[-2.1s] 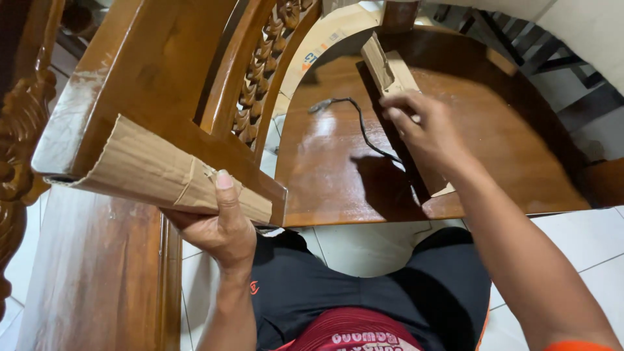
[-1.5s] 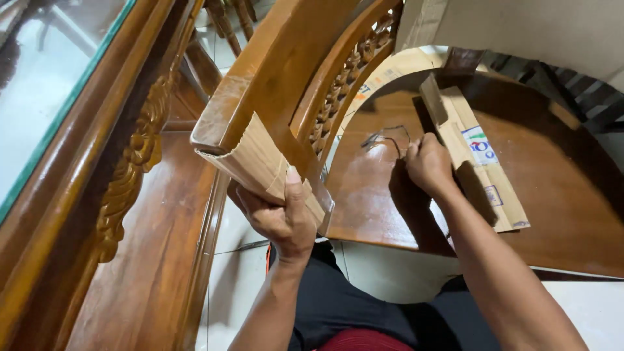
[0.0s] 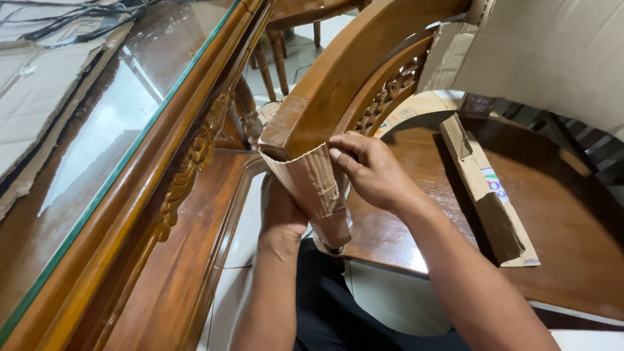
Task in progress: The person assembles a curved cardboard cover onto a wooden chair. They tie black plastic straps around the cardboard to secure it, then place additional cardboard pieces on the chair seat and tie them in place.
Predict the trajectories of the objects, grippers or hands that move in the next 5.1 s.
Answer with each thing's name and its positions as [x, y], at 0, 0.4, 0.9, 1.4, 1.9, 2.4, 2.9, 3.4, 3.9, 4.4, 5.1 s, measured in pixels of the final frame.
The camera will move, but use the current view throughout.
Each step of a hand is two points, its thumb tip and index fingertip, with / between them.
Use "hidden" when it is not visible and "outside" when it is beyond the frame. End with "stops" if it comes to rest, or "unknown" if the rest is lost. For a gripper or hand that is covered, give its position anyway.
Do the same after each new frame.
plain folded cardboard strip: [314, 185] [311, 175] [303, 173] [307, 168] [307, 166] [309, 168] [306, 171] stops
black plastic strap: [299, 145] [239, 176] [318, 198] [360, 195] [358, 203] [348, 192] [325, 199] [326, 187] [320, 191] [314, 201] [319, 182]
left hand: [289, 156]/[301, 158] [268, 173]/[291, 172] [324, 205]/[320, 194] [350, 199]/[354, 171] [354, 198]/[360, 170] [343, 198]/[342, 178] [341, 192]/[339, 189] [320, 184]/[318, 176] [301, 197]/[291, 175] [318, 215]/[319, 210] [293, 205]/[298, 217]
right hand: [331, 157]/[317, 150] [317, 198]/[333, 153] [323, 180]/[337, 152] [367, 221]/[365, 181] [383, 213]/[396, 148] [372, 187]/[374, 196] [347, 210]/[347, 173] [328, 204]/[324, 195] [326, 204]/[331, 205] [325, 207]/[329, 209] [334, 175]/[341, 173]

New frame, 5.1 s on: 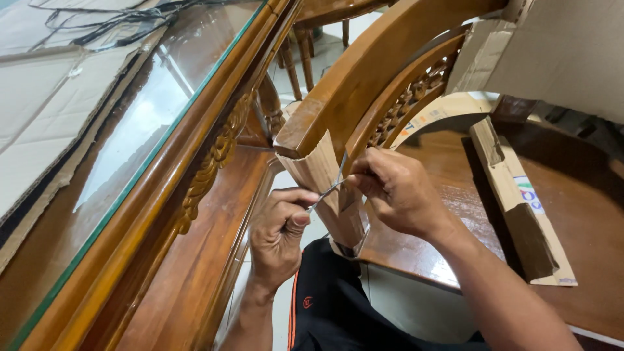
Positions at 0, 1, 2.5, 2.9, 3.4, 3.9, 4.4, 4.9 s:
black plastic strap: [333, 187] [335, 195] [325, 195] [314, 198] [333, 189] [328, 196] stops
left hand: [307, 210]/[312, 222] [305, 214]/[312, 220] [316, 206]/[296, 185] [321, 213]/[306, 208] [310, 211]/[315, 201] [314, 215]/[316, 209] [320, 211]/[324, 207] [319, 219]/[328, 209]
right hand: [349, 180]/[355, 178] [358, 192]/[359, 198] [328, 198]/[329, 194] [329, 198]/[324, 197] [331, 211]/[326, 205] [342, 213]/[330, 208] stops

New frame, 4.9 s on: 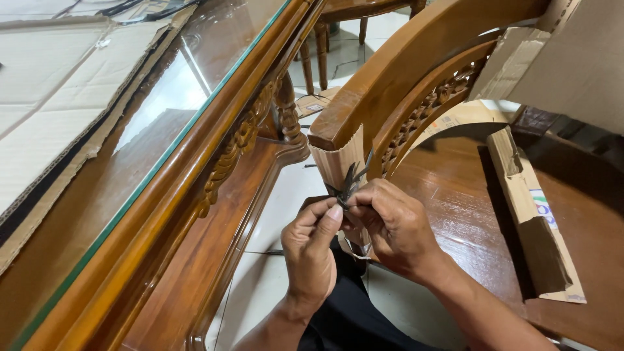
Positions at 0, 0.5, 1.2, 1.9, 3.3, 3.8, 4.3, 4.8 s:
plain folded cardboard strip: [341, 174] [341, 174] [341, 174] [331, 180] hidden [309, 210] stops
black plastic strap: [346, 191] [345, 193] [343, 196] [358, 181] stops
black plastic strap: hidden hidden hidden hidden [399, 298] [399, 298] [399, 298] [369, 339]
curved wooden chair: [480, 213] [480, 213] [480, 213] [518, 204] [509, 221] [458, 217] [431, 221] [463, 218]
left hand: [337, 214]/[347, 205] [338, 214]/[339, 203] [318, 205]/[322, 199] [365, 222]/[351, 206] unknown
right hand: [356, 209]/[351, 207] [349, 211]/[349, 210] [374, 185]/[374, 191] [399, 272]/[404, 247] [507, 279]/[544, 272] [500, 263]/[531, 258] [491, 259]/[514, 267] [502, 257]/[530, 249]

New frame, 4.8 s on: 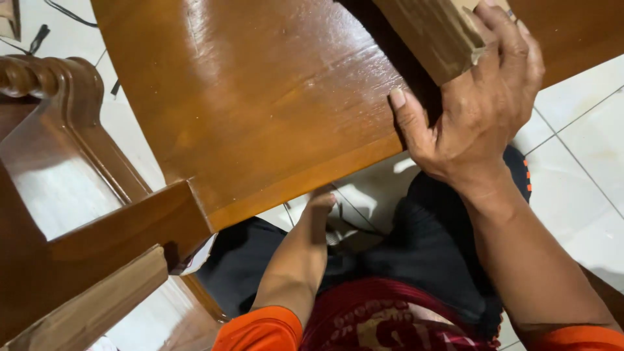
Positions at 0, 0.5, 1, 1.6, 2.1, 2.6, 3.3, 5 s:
black plastic strap: [343, 216] [398, 246] hidden hidden hidden hidden outside outside
curved wooden chair: [283, 88] [294, 86] [291, 89] [291, 89] [291, 89] [291, 89] [291, 89] outside
left hand: [334, 190]/[334, 180] [369, 200]/[376, 204] [382, 186]/[395, 170] [388, 197]/[393, 189] [453, 160]/[458, 149] [171, 51]/[213, 52] [347, 111]/[338, 91] [352, 106]/[352, 71]
right hand: [394, 83]/[429, 21] [389, 98]/[433, 36] [426, 172]/[405, 149] outside [473, 175]/[429, 125] [491, 143]/[463, 151] outside outside

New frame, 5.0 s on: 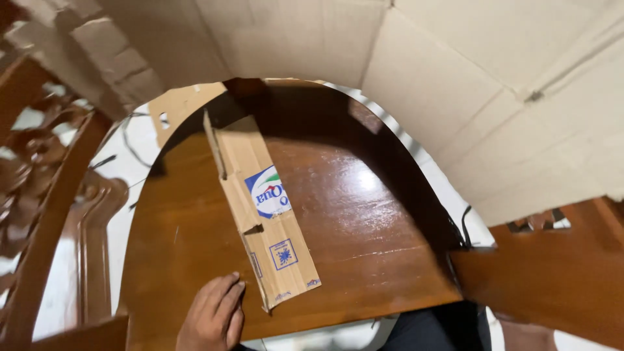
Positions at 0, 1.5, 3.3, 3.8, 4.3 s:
folded cardboard with blue logo: [261, 210] [261, 210] [291, 227] outside outside
black plastic strap: [466, 222] [472, 285] hidden hidden hidden
curved wooden chair: [293, 200] [269, 221] hidden hidden hidden
left hand: [240, 306]/[242, 283] [272, 298]/[285, 262] [326, 293]/[336, 273] outside unknown
right hand: [554, 63]/[542, 64] outside unknown

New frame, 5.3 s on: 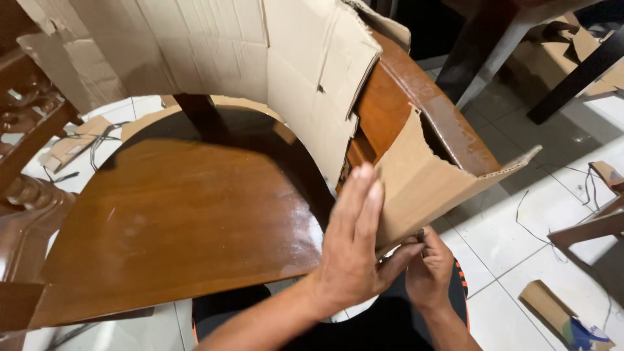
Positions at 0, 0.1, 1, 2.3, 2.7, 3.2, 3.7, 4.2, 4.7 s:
folded cardboard with blue logo: [424, 190] [426, 189] [463, 175] [412, 175] [417, 179] [428, 177] [389, 181] [353, 184] [366, 202]
black plastic strap: hidden hidden hidden hidden hidden hidden [476, 218] [442, 268] [419, 257]
left hand: [423, 238]/[377, 188] [407, 236]/[373, 200] [397, 244]/[364, 204] [387, 231]/[366, 206] [385, 227]/[368, 209] [390, 233]/[373, 204] [374, 229]/[354, 208] [364, 219]/[337, 203] [399, 278]/[417, 259]
right hand: [411, 237]/[401, 226] [413, 231]/[403, 224] [416, 234]/[423, 211] [383, 234]/[441, 199] [380, 218]/[392, 210] [441, 229]/[437, 199] [492, 235]/[496, 213] [469, 284]/[470, 269] [440, 260]/[422, 268]

